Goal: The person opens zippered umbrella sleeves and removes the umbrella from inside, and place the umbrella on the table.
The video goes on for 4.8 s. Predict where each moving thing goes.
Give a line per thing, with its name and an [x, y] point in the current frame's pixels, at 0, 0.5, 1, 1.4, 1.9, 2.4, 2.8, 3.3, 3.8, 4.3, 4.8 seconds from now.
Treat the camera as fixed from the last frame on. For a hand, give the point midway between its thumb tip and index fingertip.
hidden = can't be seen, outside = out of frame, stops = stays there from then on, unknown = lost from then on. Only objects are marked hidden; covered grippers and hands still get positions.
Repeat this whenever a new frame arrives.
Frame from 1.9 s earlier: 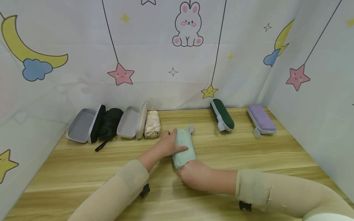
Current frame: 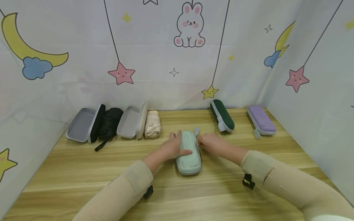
mint green zippered case: [188, 153] [188, 152] [188, 153] [188, 152] [190, 152] [195, 152] [195, 152] [194, 150] [189, 152] [183, 151] [183, 148]
light blue folded umbrella: hidden hidden hidden hidden [186, 152] [188, 154] [188, 155] [189, 150] [199, 136] [215, 141] [210, 146]
left hand: [183, 140] [183, 139] [175, 142] [173, 150] [173, 153] [175, 159] [175, 159] [174, 155] [169, 148] [162, 146] [162, 144]
right hand: [197, 144] [196, 142] [182, 158] [176, 163] [187, 155] [184, 151] [181, 149] [182, 142] [193, 128] [207, 132] [201, 138]

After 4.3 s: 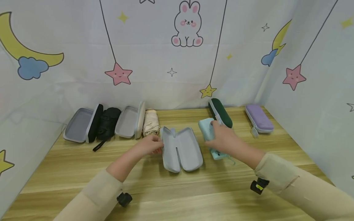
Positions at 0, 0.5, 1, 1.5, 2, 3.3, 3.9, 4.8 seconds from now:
mint green zippered case: [181, 150] [182, 147] [181, 147] [181, 143] [181, 131] [177, 118] stops
light blue folded umbrella: [213, 139] [208, 145] [205, 146] [204, 146] [199, 133] [195, 119] stops
dark green zippered case: [221, 114] [221, 114] [221, 114] [221, 114] [221, 114] [221, 114] [221, 114] [221, 121]
left hand: [161, 146] [161, 144] [168, 146] [181, 158] [183, 146] [180, 130] [191, 127] [202, 145]
right hand: [205, 131] [199, 137] [199, 145] [202, 154] [196, 142] [197, 118] [220, 110] [217, 124]

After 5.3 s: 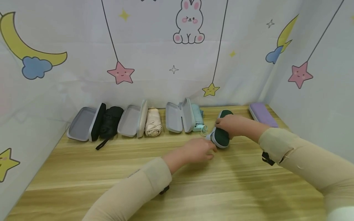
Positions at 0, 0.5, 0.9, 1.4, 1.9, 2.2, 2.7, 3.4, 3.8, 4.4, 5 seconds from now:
dark green zippered case: [222, 130] [219, 140] [213, 146] [212, 149] [215, 152] [216, 152] [211, 155] [202, 158] [193, 158] [189, 160] [184, 160]
left hand: [210, 153] [197, 145] [191, 150] [184, 149] [182, 151] [180, 152] [175, 151] [177, 158] [178, 175] [184, 191] [182, 165]
right hand: [219, 132] [215, 143] [209, 149] [208, 147] [202, 150] [200, 149] [194, 146] [182, 142] [177, 139] [176, 137] [186, 152]

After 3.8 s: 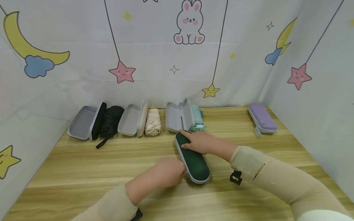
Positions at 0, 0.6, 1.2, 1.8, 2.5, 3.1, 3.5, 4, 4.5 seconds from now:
dark green zippered case: [192, 157] [188, 158] [183, 158] [185, 158] [188, 158] stops
left hand: [177, 174] [183, 190] [181, 164] [182, 140] [188, 141] stops
right hand: [177, 138] [175, 137] [185, 151] [193, 189] [199, 185] [206, 167] [200, 154] [197, 145] [195, 145]

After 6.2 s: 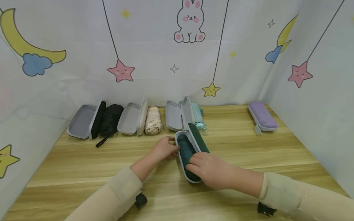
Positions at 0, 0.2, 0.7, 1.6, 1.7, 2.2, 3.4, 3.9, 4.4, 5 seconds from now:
dark green zippered case: [193, 153] [195, 153] [196, 153] [201, 156] [201, 157] [211, 155] [219, 152] [222, 145] [225, 135] [224, 120]
dark green folded umbrella: [188, 157] [188, 157] [192, 157] [202, 150] [206, 147] [241, 142] [238, 149] [239, 147] [241, 136] [237, 120]
left hand: [175, 143] [177, 149] [179, 157] [181, 156] [183, 156] [191, 155] [219, 175] [225, 167] [228, 156] [225, 139]
right hand: [188, 167] [191, 158] [182, 153] [190, 146] [195, 143] [227, 137] [233, 149] [231, 157] [233, 143] [231, 127]

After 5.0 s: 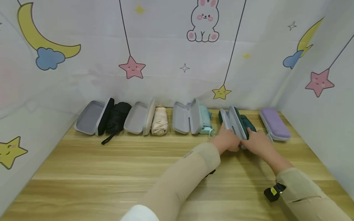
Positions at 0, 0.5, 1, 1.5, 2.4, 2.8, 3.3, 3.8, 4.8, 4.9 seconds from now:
dark green zippered case: [233, 125] [233, 118] stops
dark green folded umbrella: [248, 126] [247, 119] [247, 117] [250, 121] stops
purple zippered case: [275, 124] [275, 124] [275, 124] [273, 124] [275, 124] [276, 128] [272, 137] [267, 146] [245, 156] [240, 157]
left hand: [234, 146] [234, 138] [234, 135] [237, 132] [249, 146] [245, 164] [245, 167] [242, 166] [219, 155] [214, 154]
right hand: [241, 133] [240, 125] [239, 123] [251, 118] [271, 129] [269, 133] [264, 140] [259, 153] [232, 161] [227, 160]

